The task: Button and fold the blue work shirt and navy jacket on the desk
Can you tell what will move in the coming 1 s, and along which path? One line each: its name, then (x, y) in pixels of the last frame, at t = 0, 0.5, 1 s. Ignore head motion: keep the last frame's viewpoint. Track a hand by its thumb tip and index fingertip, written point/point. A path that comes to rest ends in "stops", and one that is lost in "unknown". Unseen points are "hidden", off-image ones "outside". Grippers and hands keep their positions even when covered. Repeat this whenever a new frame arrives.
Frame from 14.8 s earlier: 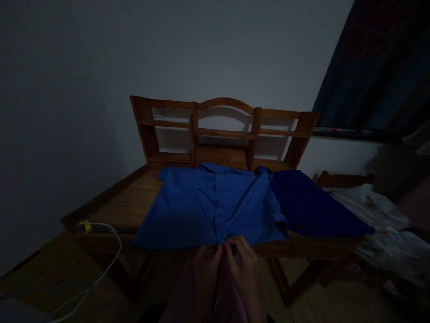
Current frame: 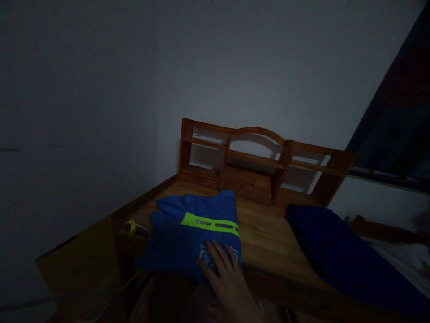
right hand: (204, 293)/(201, 258) (227, 274)/(219, 248) (251, 257)/(245, 235)

